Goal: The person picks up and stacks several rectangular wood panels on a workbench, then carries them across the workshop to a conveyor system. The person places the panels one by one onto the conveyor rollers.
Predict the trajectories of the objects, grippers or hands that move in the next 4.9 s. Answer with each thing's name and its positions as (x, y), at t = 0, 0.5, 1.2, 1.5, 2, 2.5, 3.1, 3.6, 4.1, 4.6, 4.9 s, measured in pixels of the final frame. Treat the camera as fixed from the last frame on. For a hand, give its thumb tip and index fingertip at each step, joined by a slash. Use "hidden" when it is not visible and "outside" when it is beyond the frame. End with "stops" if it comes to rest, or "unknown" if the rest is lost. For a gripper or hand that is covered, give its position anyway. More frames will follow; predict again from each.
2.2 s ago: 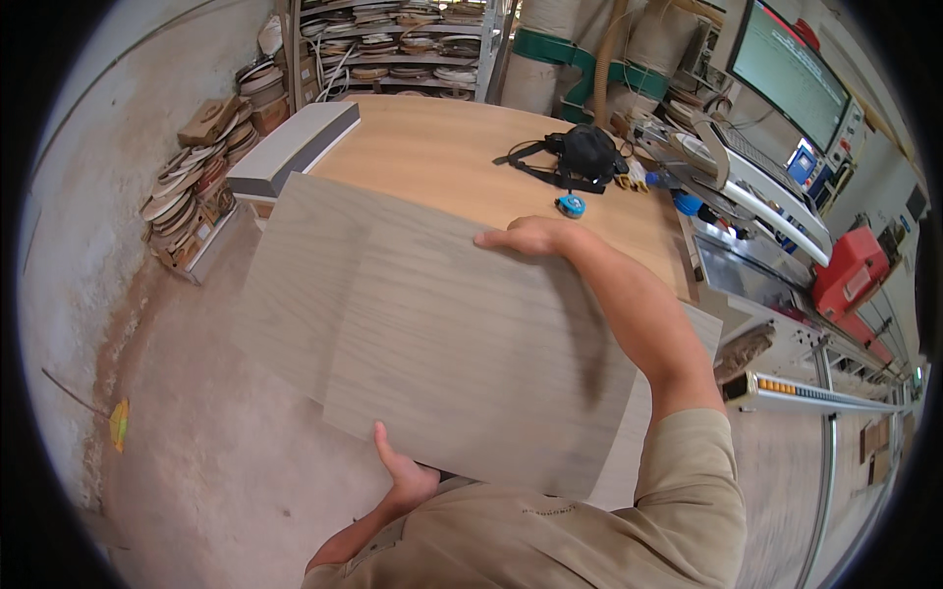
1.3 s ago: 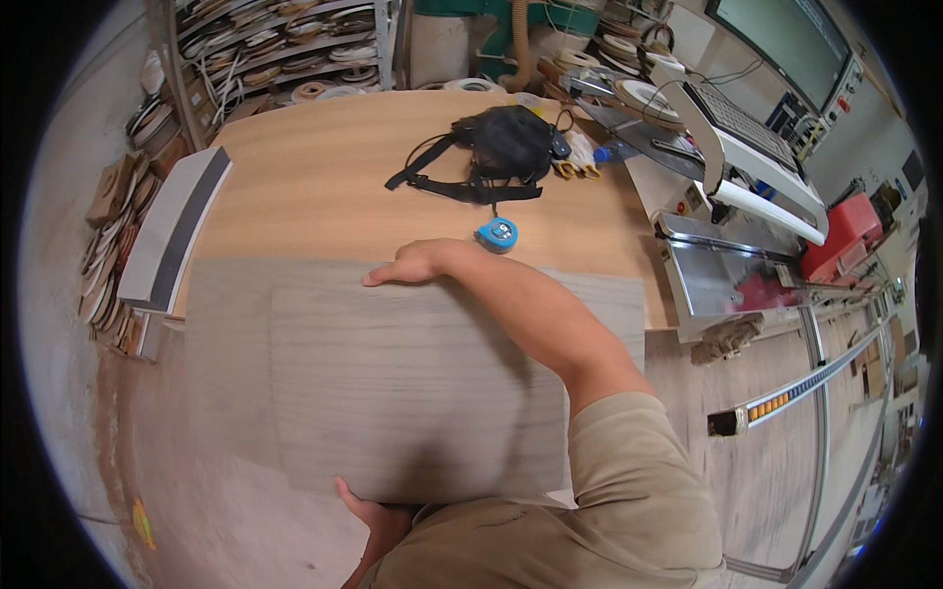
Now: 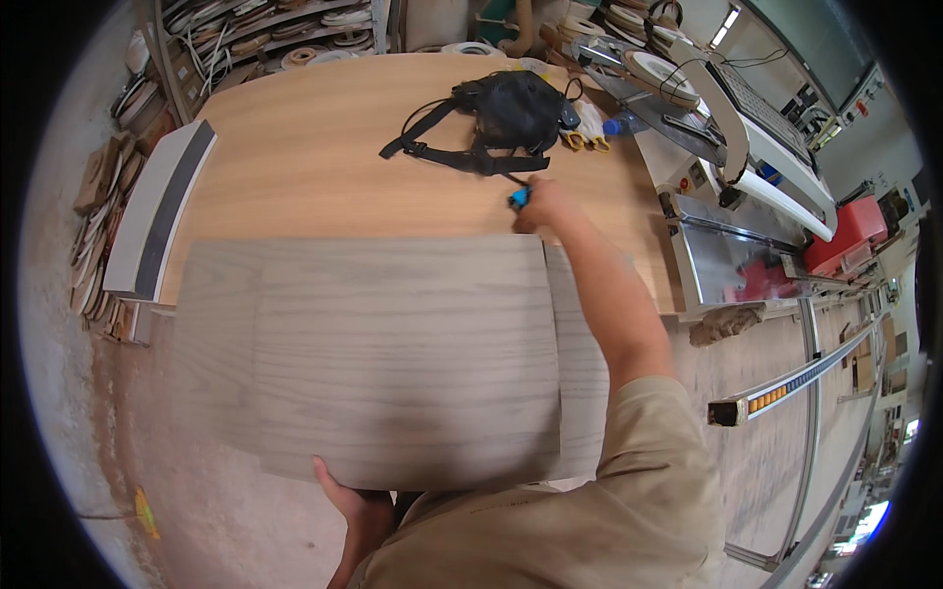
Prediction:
small grey wood-grain panel: (401, 361) (445, 294) (441, 258) (436, 328) stops
long grey wood-grain panel: (218, 339) (621, 277) (605, 285) (607, 346) stops
blue tape measure: (520, 199) (618, 182) (664, 207) (571, 448) (581, 488) (569, 337) (567, 344) (567, 412) (603, 449) (548, 399) (525, 403)
white drawer: hidden hidden hidden hidden (464, 313) (470, 312) (478, 329) (464, 371) (472, 430) (462, 422) (458, 437)
left hand: (315, 456)/(346, 429) (334, 398)/(358, 380) (336, 336)/(358, 322) (408, 373)/(431, 370) (407, 304)/(398, 311) (392, 308)/(372, 309) (389, 303)/(367, 300) (379, 363)/(355, 360) (375, 431)/(357, 417) (372, 429)/(353, 415) (365, 439)/(349, 421)
right hand: (529, 219)/(539, 190) (609, 191)/(631, 182) (663, 209)/(669, 189) (585, 460)/(569, 416) (582, 495)/(576, 467) (570, 337)/(572, 320) (572, 345)/(572, 326) (565, 411)/(567, 390) (591, 452)/(595, 422) (553, 404)/(549, 373) (546, 400)/(530, 389)

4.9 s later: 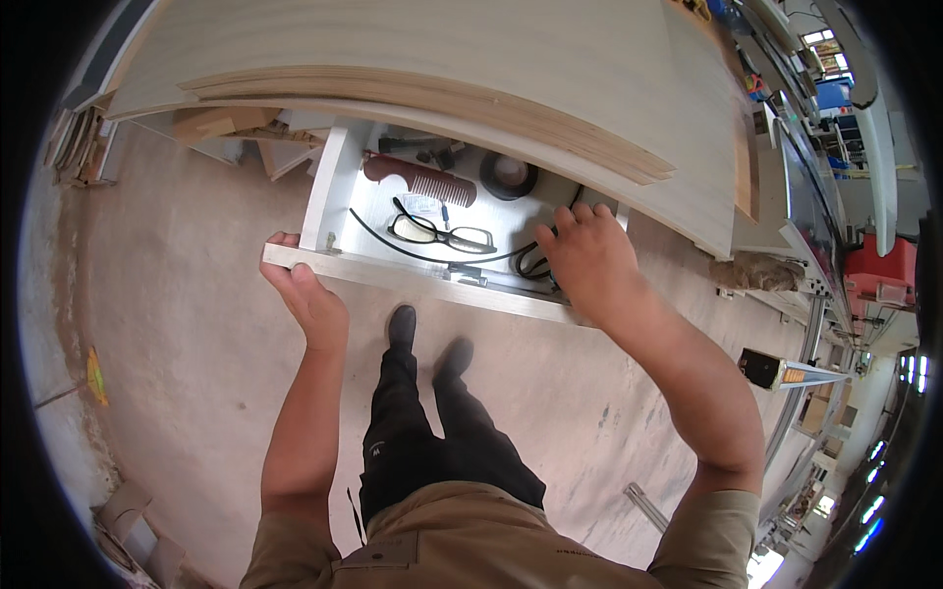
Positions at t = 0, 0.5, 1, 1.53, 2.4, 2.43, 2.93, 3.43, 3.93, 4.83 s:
white drawer: (435, 289) (428, 292) (415, 259) (415, 259) (458, 111) (458, 110) (450, 119) (450, 119) (450, 119) hidden
white cabinet door with scribbles: (460, 181) (460, 181) (460, 181) (460, 181) (460, 181) (460, 181) (450, 178) (444, 253) (444, 236) (494, 192)
left hand: (295, 261)/(282, 232) (326, 268)/(288, 240) (410, 368)/(391, 347) (417, 410)/(403, 398) (408, 337)/(394, 326) (401, 317)/(386, 307) (416, 116)/(375, 98) (429, 279)/(398, 271) (409, 256)/(376, 251) (424, 183)/(443, 192)
right hand: (576, 264)/(559, 240) (582, 285)/(572, 242) (558, 363)/(550, 349) (521, 348)/(511, 333) (558, 177)/(557, 153) (555, 175)/(554, 152) (596, 188)/(600, 185) (616, 188)/(626, 192) (576, 239)/(582, 231) (768, 423)/(780, 394)

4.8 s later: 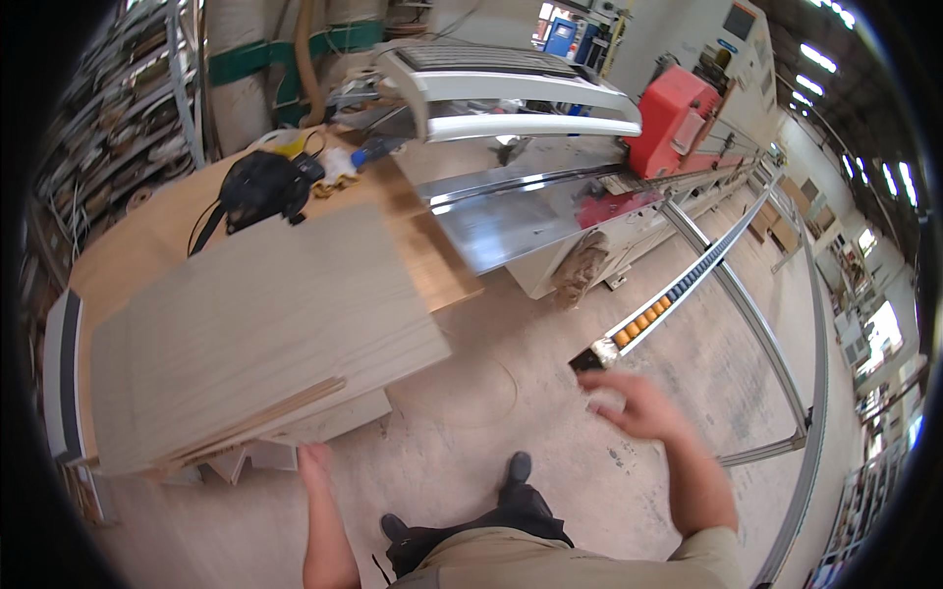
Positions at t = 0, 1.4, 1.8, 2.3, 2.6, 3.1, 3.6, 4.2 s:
black computer mouse: hidden (561, 74) (558, 73) (557, 73) (556, 73) (557, 73) (585, 69) hidden
left hand: (297, 444)/(312, 441) (598, 355)/(596, 349) (603, 356)/(595, 351) (602, 355)/(597, 348) (607, 349)/(602, 346) (605, 349)/(599, 351) (604, 355)/(588, 345) (299, 375)/(265, 375)
right hand: (593, 409)/(584, 381) (561, 77)/(558, 68) (563, 79)/(558, 67) (563, 79)/(556, 67) (563, 79)/(556, 67) (564, 79)/(556, 68) (600, 62)/(600, 46) (381, 312)/(368, 302)

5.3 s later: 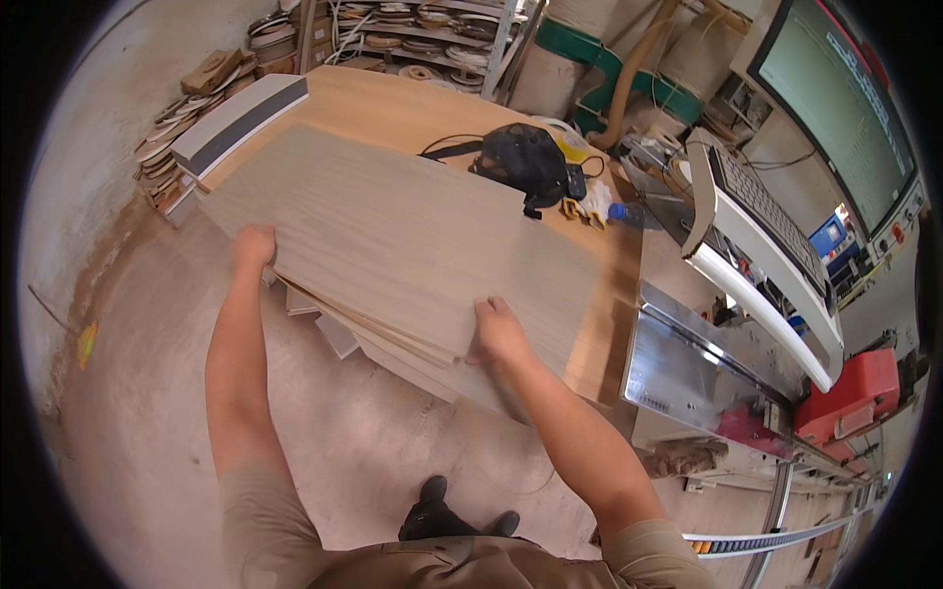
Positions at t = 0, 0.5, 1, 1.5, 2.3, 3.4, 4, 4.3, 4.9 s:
small grey wood-grain panel: (376, 243) (443, 302) (685, 492) (757, 480) (768, 460) (842, 484) stops
small grey wood-grain panel: hidden hidden (371, 230) (371, 230) (371, 230) (371, 230) (382, 256) (399, 270) (624, 461)
left hand: (270, 228)/(257, 237) (269, 304)/(267, 313) (461, 458)/(446, 458) (639, 453)/(622, 456) (694, 465)/(679, 474) (487, 309)/(469, 303) (275, 241)/(258, 241) (269, 285)/(263, 310) (369, 476)/(357, 459)
right hand: (477, 302)/(484, 311) (538, 333)/(541, 354) (713, 509)/(694, 512) (762, 485)/(745, 491) (776, 486)/(764, 489) (719, 491)/(718, 479) (476, 307)/(491, 301) (515, 290)/(527, 314) (687, 476)/(673, 477)

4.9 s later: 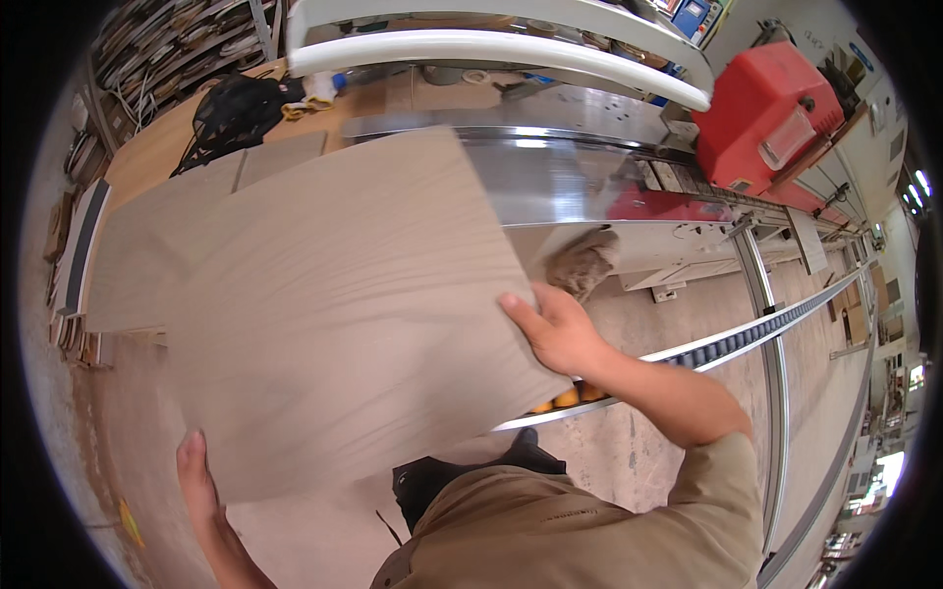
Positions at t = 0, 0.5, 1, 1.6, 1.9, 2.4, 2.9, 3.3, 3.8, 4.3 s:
small grey wood-grain panel: (346, 317) (602, 256) (658, 231) (703, 246) (723, 243) (752, 237) stops
small grey wood-grain panel: (159, 236) (159, 236) (159, 236) (159, 236) (159, 236) (159, 236) (164, 275) (155, 311) (199, 378) (518, 268)
left hand: (192, 433)/(200, 427) (399, 299)/(404, 309) (478, 296)/(479, 312) (647, 270)/(630, 290) (696, 256)/(680, 278) (236, 250)/(232, 251) (127, 300)/(123, 310) (138, 384)/(154, 384) (156, 437)/(150, 426) (334, 298)/(342, 305)
right hand: (500, 297)/(506, 305) (670, 258)/(661, 270) (707, 251)/(694, 258) (753, 245)/(744, 252) (765, 245)/(772, 236) (590, 289)/(580, 265) (214, 293)/(232, 258) (241, 321)/(264, 283) (306, 361)/(347, 347) (643, 276)/(637, 289)

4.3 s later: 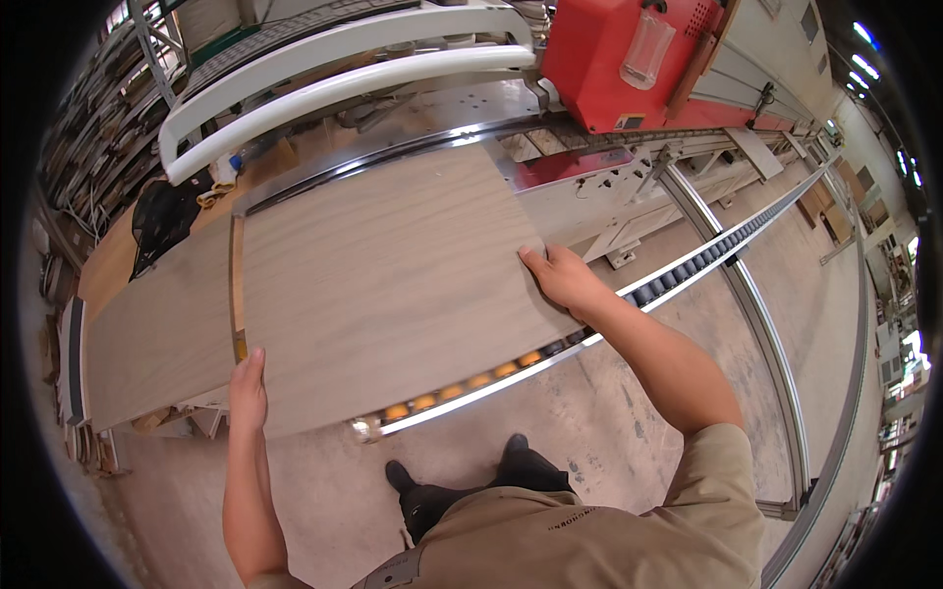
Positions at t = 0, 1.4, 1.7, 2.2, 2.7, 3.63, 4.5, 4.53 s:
small grey wood-grain panel: (390, 280) (596, 203) (640, 173) (719, 166) stops
long grey wood-grain panel: (162, 324) (162, 324) (162, 324) (124, 367) (150, 402) (240, 489) (303, 285) (304, 278)
left hand: (254, 347)/(270, 352) (561, 211)/(553, 238) (602, 190)/(595, 213) (159, 419)/(180, 420) (127, 443)/(134, 436) outside (168, 458)/(171, 447) (167, 459)/(170, 449)
right hand: (523, 248)/(533, 263) (680, 178)/(690, 165) (645, 220)/(651, 197) (257, 365)/(273, 362) (262, 399)/(278, 392) (372, 442)/(413, 420) (568, 206)/(585, 226) (570, 204)/(585, 225)

